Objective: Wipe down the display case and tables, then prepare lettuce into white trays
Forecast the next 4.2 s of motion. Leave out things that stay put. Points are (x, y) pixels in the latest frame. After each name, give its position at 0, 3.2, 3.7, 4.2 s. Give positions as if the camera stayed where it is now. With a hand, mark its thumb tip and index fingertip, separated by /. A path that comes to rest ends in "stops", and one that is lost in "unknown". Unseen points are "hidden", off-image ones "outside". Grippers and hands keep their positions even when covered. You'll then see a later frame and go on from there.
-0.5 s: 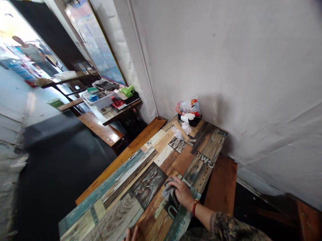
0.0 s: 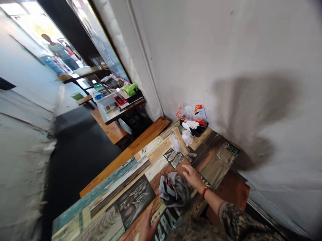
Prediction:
grey cleaning cloth: (174, 189) outside outside hidden
right hand: (184, 173)/(180, 167) outside outside unknown

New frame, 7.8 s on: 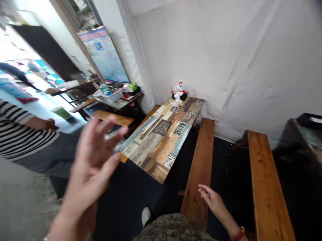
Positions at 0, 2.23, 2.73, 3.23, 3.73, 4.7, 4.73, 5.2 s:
white paper napkin: hidden hidden hidden hidden hidden (169, 95) (168, 97) (172, 111)
left hand: (122, 157)/(104, 130) (139, 148)/(142, 147) (149, 159)/(152, 153) (148, 162)/(151, 155) (162, 126)/(160, 125) (166, 118)/(162, 118) stops
right hand: (201, 191)/(198, 187) (166, 175)/(171, 176) (162, 135)/(162, 136) (153, 137)/(152, 137) (176, 99)/(175, 102) (172, 96)/(171, 97) (172, 96)/(171, 98) (171, 110)/(171, 111)

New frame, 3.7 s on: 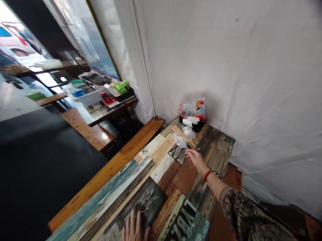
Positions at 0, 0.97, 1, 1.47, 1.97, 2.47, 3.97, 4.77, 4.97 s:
white paper napkin: hidden (175, 128) (173, 132) (174, 179) (160, 215) outside outside outside outside
left hand: (144, 224)/(139, 211) (159, 182)/(153, 175) (159, 182)/(153, 175) (157, 187)/(153, 177) (154, 212)/(157, 199) outside/(130, 238) outside outside outside
right hand: (188, 151)/(186, 151) (181, 132)/(179, 133) (181, 134)/(179, 135) (174, 173)/(174, 175) (160, 212)/(151, 209) outside outside outside outside

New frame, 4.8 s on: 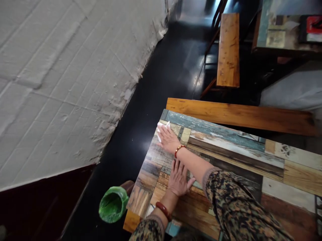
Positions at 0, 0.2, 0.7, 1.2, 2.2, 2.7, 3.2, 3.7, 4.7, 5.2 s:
white paper napkin: (163, 130) (166, 137) (155, 201) (204, 198) outside (297, 192) (259, 194) (260, 168) outside outside
left hand: (194, 179)/(189, 162) (187, 187)/(182, 168) (146, 184)/(141, 172) (185, 185)/(181, 168) outside/(251, 219) (228, 240)/(222, 217) (231, 234)/(224, 213) (234, 235)/(224, 213) outside outside/(233, 236)
right hand: (159, 143)/(159, 130) (165, 148)/(161, 137) (156, 224)/(150, 212) (202, 215)/(199, 199) outside (297, 204)/(298, 188) (256, 205)/(258, 186) (255, 180)/(258, 165) outside outside

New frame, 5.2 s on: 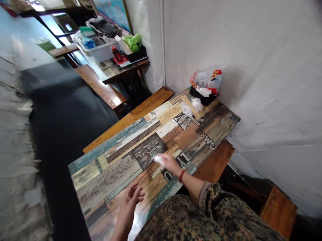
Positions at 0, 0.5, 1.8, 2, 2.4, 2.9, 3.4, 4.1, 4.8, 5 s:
white paper napkin: (159, 159) (170, 141) (170, 137) (174, 124) (141, 174) (122, 204) (85, 223) (118, 213) (153, 204) (125, 216)
left hand: (141, 187)/(139, 185) (156, 172)/(152, 174) (146, 181)/(146, 183) (140, 193)/(141, 195) (137, 203)/(139, 204) (112, 239)/(117, 236) outside outside (121, 231)/(124, 221) (124, 226)/(127, 212)
right hand: (161, 158)/(157, 158) (174, 139)/(170, 138) (172, 138)/(168, 138) (174, 125)/(169, 124) (150, 168)/(143, 171) (129, 196)/(121, 200) (93, 220)/(86, 224) unknown

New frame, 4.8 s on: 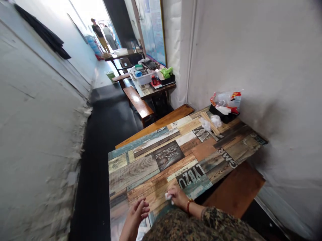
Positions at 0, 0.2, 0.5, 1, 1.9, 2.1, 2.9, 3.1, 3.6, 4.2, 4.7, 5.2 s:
white paper napkin: (169, 196) (149, 191) (148, 195) (193, 176) (220, 145) (237, 138) (199, 132) (199, 134) (208, 134) (202, 138) (142, 205) outside
left hand: (145, 200)/(146, 199) (150, 193)/(151, 188) (152, 194)/(154, 192) (142, 200)/(145, 195) (180, 161)/(179, 163) (194, 148)/(192, 150) (203, 130)/(201, 135) (203, 132)/(201, 137) (211, 132)/(209, 134) (173, 169)/(172, 170) outside unknown
right hand: (171, 195)/(167, 196) (153, 190)/(149, 187) (152, 201)/(144, 194) (191, 178)/(185, 176) (224, 147)/(220, 145) (238, 139)/(234, 137) (230, 111)/(227, 108) (227, 108)/(225, 105) (209, 135)/(206, 133) (202, 140)/(199, 138) (145, 206)/(141, 207) outside

